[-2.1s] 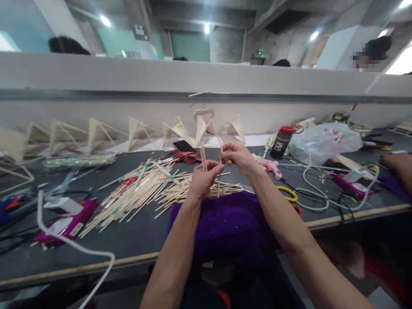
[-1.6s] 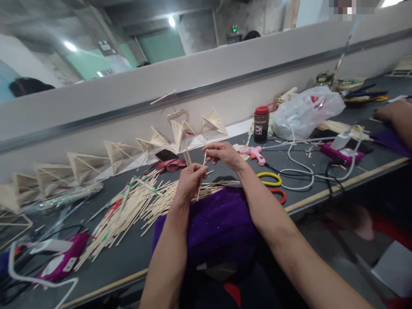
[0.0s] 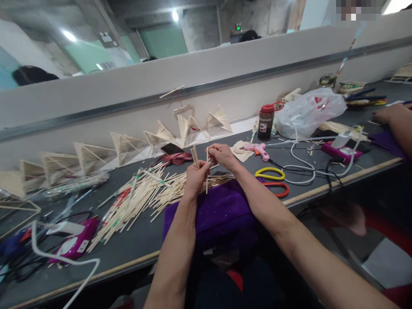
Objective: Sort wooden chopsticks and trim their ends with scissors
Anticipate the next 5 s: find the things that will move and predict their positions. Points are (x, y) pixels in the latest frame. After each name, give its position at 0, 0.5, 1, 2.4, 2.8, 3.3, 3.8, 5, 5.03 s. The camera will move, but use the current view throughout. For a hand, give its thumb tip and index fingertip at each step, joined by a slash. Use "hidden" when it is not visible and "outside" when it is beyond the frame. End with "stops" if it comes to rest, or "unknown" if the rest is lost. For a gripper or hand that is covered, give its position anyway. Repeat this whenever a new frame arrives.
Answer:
left hand: (212, 163)/(209, 169) (211, 162)/(212, 166) (211, 162)/(213, 167) (212, 163)/(215, 168) (211, 162)/(214, 166) (211, 163)/(212, 168) (209, 162)/(212, 166) (204, 159)/(207, 161) (204, 159)/(207, 161)

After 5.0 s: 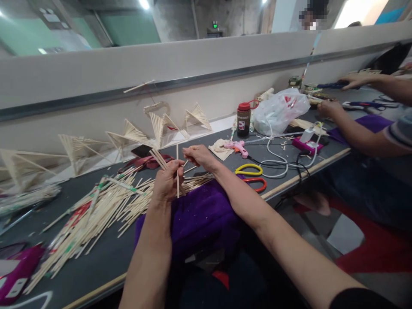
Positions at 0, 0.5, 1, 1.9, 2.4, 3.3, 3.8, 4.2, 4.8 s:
bunch of wooden chopsticks: (166, 169) (166, 168) (166, 169) (169, 164) (163, 169) (185, 159) (184, 155) (185, 158) (137, 159)
wooden chopstick: (178, 171) (177, 170) (177, 171) (180, 169) (176, 172) (185, 155) (183, 152) (184, 155) (163, 150)
left hand: (179, 162)/(183, 164) (180, 162)/(184, 163) (179, 161)/(182, 163) (183, 158)/(184, 162) (179, 161)/(184, 164) (193, 153)/(200, 155) (194, 149)/(196, 149) (196, 153)/(199, 156) (146, 148)/(153, 146)
right hand: (181, 148)/(187, 158) (180, 152)/(181, 156) (184, 154)/(179, 152) (295, 92)/(292, 90) (189, 140)/(192, 146) (186, 142)/(183, 145) (184, 142)/(177, 142) (186, 148)/(184, 152) (175, 149)/(168, 146)

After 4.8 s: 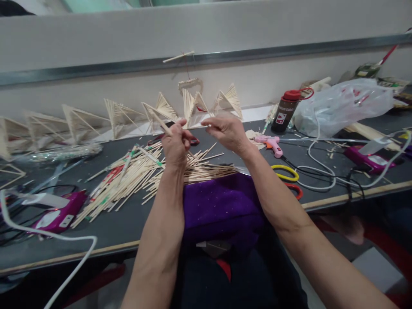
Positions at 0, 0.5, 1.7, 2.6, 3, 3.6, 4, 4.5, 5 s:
bunch of wooden chopsticks: (169, 131) (141, 144) (163, 145) (129, 152) (139, 147) (141, 147) (146, 147) (146, 147) (152, 148)
wooden chopstick: hidden hidden (199, 140) (156, 141) (165, 140) (165, 141) (169, 141) (169, 141) (174, 143)
left hand: (179, 122)/(186, 121) (149, 132)/(158, 131) (171, 134)/(179, 135) (139, 135)/(145, 138) (151, 133)/(156, 137) (152, 134)/(157, 137) (156, 134)/(161, 137) (158, 134)/(162, 136) (163, 134)/(167, 136)
right hand: (208, 128)/(201, 124) (216, 157)/(213, 157) (206, 148)/(207, 150) (203, 176)/(202, 169) (201, 162)/(198, 153) (206, 166)/(206, 163) (215, 152)/(215, 152) (229, 149)/(226, 149) (225, 160)/(222, 158)

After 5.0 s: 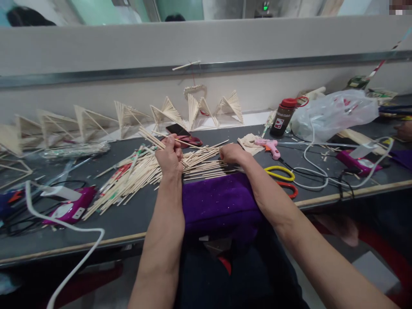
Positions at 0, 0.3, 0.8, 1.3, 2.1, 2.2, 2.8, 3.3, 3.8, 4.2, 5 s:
bunch of wooden chopsticks: (162, 147) (162, 146) (170, 147) (172, 145) (188, 145) (186, 145) (194, 147) (195, 150) (180, 147) (178, 147) (171, 149)
wooden chopstick: hidden hidden hidden hidden (208, 142) (208, 141) (209, 143) (211, 136) (202, 142) (202, 149) (193, 153)
left hand: (173, 135)/(176, 137) (172, 135)/(176, 138) (182, 136)/(185, 139) (185, 136)/(187, 138) (202, 141)/(203, 143) (201, 140)/(202, 142) (207, 142)/(208, 144) (209, 145)/(209, 147) (194, 140)/(195, 140) (192, 140)/(193, 141) (182, 138)/(184, 139)
right hand: (226, 161)/(224, 159) (228, 155)/(225, 155) (226, 152)/(221, 150) (231, 160)/(228, 159) (223, 152)/(215, 151) (223, 151)/(216, 151) (220, 151)/(217, 153) (217, 146)/(217, 146) (213, 153)/(211, 153) (210, 154)/(209, 159) (209, 162)/(210, 164)

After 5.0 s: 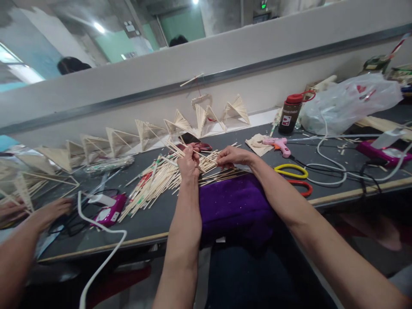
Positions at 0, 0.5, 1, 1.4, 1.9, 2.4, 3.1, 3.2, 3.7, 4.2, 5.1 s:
bunch of wooden chopsticks: (184, 155) (188, 152) (202, 151) (197, 153) (197, 152) (203, 156) (203, 155) (202, 156) (188, 152) (193, 152) (207, 152)
wooden chopstick: (203, 157) (206, 162) (214, 165) (218, 151) (214, 150) (214, 155) (213, 154) (213, 154) (214, 151) (220, 146) (221, 143)
left hand: (193, 145)/(195, 145) (199, 145)/(203, 144) (212, 149)/(218, 149) (208, 145)/(210, 146) (208, 145)/(211, 144) (214, 150)/(217, 149) (214, 151)/(217, 150) (214, 150)/(216, 150) (199, 146)/(196, 142) (198, 142)/(207, 144) (213, 143)/(218, 145)
right hand: (218, 164)/(219, 166) (217, 153)/(215, 152) (214, 154)/(212, 154) (216, 151)/(215, 155) (213, 154)/(215, 160) (216, 159)/(220, 164) (216, 159)/(219, 164) (215, 159)/(219, 165) (214, 157)/(215, 162) (221, 149)/(222, 154) (222, 148)/(222, 153)

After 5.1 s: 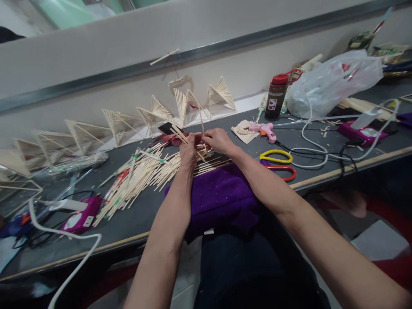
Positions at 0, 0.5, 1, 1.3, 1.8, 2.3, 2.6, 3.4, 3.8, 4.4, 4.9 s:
bunch of wooden chopsticks: (188, 143) (196, 143) (196, 144) (199, 142) (198, 143) (199, 143) (199, 144) (199, 144) (192, 145) (182, 146) (180, 154)
left hand: (194, 133)/(200, 135) (203, 137)/(209, 134) (203, 139)/(210, 135) (202, 141)/(205, 136) (200, 141)/(200, 138) (201, 141)/(202, 138) (200, 142)/(202, 139) (200, 141)/(203, 139) (189, 132)/(193, 127) (170, 131)/(176, 131) (154, 144)/(156, 143)
right hand: (204, 138)/(205, 144) (204, 148)/(204, 154) (201, 153)/(200, 155) (200, 151)/(200, 154) (204, 153)/(204, 155) (204, 154)/(206, 155) (205, 155)/(206, 156) (201, 156)/(202, 159) (197, 161)/(198, 162) (192, 161)/(196, 166) (203, 161)/(206, 163)

